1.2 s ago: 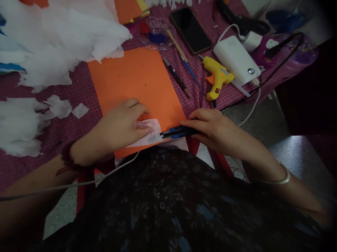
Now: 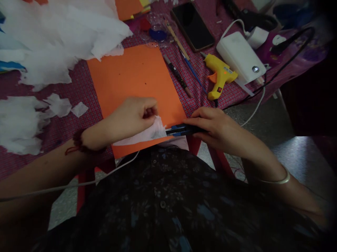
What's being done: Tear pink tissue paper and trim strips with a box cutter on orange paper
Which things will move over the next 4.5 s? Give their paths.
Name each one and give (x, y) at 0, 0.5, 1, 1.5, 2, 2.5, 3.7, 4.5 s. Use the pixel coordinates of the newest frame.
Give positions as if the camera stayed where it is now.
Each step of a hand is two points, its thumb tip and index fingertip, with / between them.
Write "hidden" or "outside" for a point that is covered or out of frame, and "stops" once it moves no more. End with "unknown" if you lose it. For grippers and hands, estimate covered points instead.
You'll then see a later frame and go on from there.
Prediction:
blue and black box cutter: (180, 130) (185, 123) (186, 124) (193, 136) (194, 135) (193, 128) (179, 129) (184, 132)
left hand: (151, 117)/(156, 118) (155, 112)/(158, 112) (161, 153)/(171, 127) (161, 153)/(172, 123) (165, 113)/(168, 96) (165, 113)/(170, 99) (167, 117)/(173, 100) (165, 114)/(172, 98)
right hand: (193, 132)/(179, 124) (198, 124)/(185, 117) (198, 125)/(187, 116) (205, 141)/(194, 129) (205, 138)/(195, 127) (203, 132)/(191, 121) (187, 132)/(174, 123) (195, 136)/(184, 127)

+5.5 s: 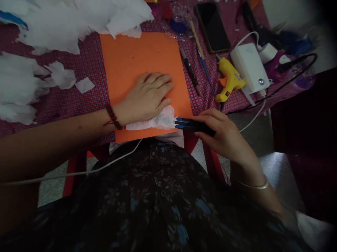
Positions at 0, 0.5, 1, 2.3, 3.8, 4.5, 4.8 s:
blue and black box cutter: (189, 125) (196, 125) (193, 127) (191, 124) (176, 127) stops
pale pink tissue sheet: (153, 122) (153, 122) (150, 116) (155, 113) (149, 120) stops
left hand: (170, 99)/(176, 85) (168, 100)/(173, 86) (136, 123)/(134, 121) (153, 128)/(154, 132) (158, 108)/(170, 110) (167, 109)/(168, 113) (165, 105)/(159, 107)
right hand: (196, 131)/(186, 121) (206, 131)/(196, 122) (204, 132)/(195, 123) (202, 131)/(195, 121) (182, 131)/(173, 123) stops

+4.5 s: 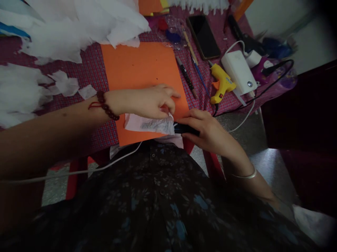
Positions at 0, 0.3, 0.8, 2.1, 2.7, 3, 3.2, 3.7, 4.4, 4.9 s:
blue and black box cutter: (176, 128) (175, 128) (175, 129) (172, 134) (162, 141) (164, 138) (160, 135) (163, 135) (158, 131) (170, 130)
pale pink tissue sheet: (151, 123) (151, 122) (153, 123) (142, 125) stops
left hand: (167, 111)/(168, 116) (164, 108)/(159, 110) (162, 110)/(169, 102) (165, 119)/(173, 106) (165, 118)/(173, 107) (165, 117)/(174, 106) (166, 112)/(173, 106) (161, 107)/(167, 99) (160, 111)/(167, 99) unknown
right hand: (182, 132)/(172, 125) (182, 132)/(172, 123) (182, 134)/(173, 125) (180, 139)/(172, 128) (171, 150)/(163, 137) (172, 146)/(164, 134) (167, 142)/(160, 131) (172, 140)/(166, 130) (165, 137)/(161, 129) (170, 135)/(161, 124)

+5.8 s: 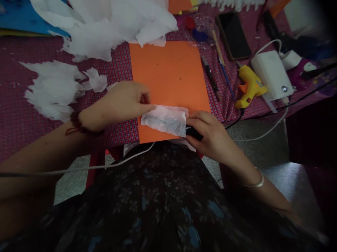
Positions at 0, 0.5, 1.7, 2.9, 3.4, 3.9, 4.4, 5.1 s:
blue and black box cutter: (189, 131) (188, 130) (175, 128) (161, 149) (187, 87) (179, 85) stops
pale pink tissue strip: hidden hidden hidden hidden hidden (167, 110) (145, 48) (141, 57)
left hand: (152, 106)/(147, 107) (149, 103)/(146, 106) (169, 102)/(175, 86) (169, 105)/(174, 87) (155, 86)/(158, 85) (162, 93)/(165, 103) (128, 45)/(132, 56) (140, 58)/(135, 54)
right hand: (186, 133)/(178, 124) (185, 133)/(178, 124) (184, 133)/(177, 123) (180, 157)/(174, 144) (197, 100)/(193, 88) (175, 105)/(169, 107) (162, 41)/(170, 42) (149, 56)/(155, 52)

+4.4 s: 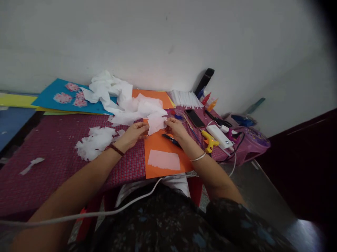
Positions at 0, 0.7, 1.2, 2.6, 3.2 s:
left hand: (150, 124)/(149, 126) (154, 128)/(150, 126) (149, 125)/(147, 123) (142, 114)/(141, 122) (144, 126)/(143, 119)
right hand: (164, 122)/(167, 122) (158, 127)/(159, 125) (164, 124)/(164, 124) (167, 125)/(167, 126) (166, 127)/(166, 130)

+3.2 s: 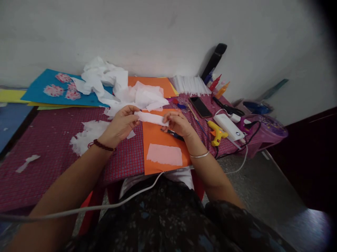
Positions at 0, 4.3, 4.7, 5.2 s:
pale pink tissue strip: (151, 118) (128, 111) (125, 110) (133, 114)
black-handled scissors: (230, 110) (246, 87) (162, 140) (163, 138)
left hand: (140, 118)/(138, 111) (128, 109)/(122, 108) (125, 107)/(120, 106) (134, 110)/(130, 110)
right hand: (165, 119)/(165, 122) (245, 96)/(226, 92) (179, 147)/(157, 151) (180, 147)/(164, 151)

